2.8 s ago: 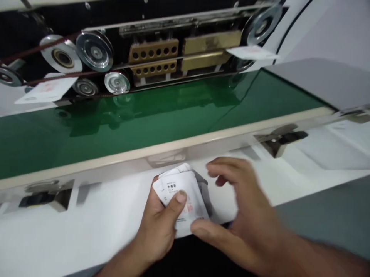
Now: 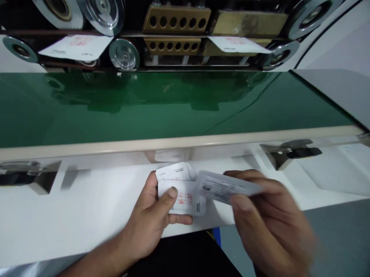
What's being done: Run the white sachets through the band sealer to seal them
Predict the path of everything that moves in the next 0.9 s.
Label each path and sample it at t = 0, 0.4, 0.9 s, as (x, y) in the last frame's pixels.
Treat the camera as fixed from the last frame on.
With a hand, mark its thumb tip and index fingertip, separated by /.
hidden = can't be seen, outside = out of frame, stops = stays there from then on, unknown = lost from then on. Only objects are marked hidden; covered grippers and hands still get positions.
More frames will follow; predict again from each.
stack of white sachets: (179, 190) (173, 193) (181, 201)
white sachet with red print: (225, 188) (193, 186) (196, 178)
right hand: (237, 190)/(241, 190) (194, 211)/(195, 208) (208, 193)/(198, 191)

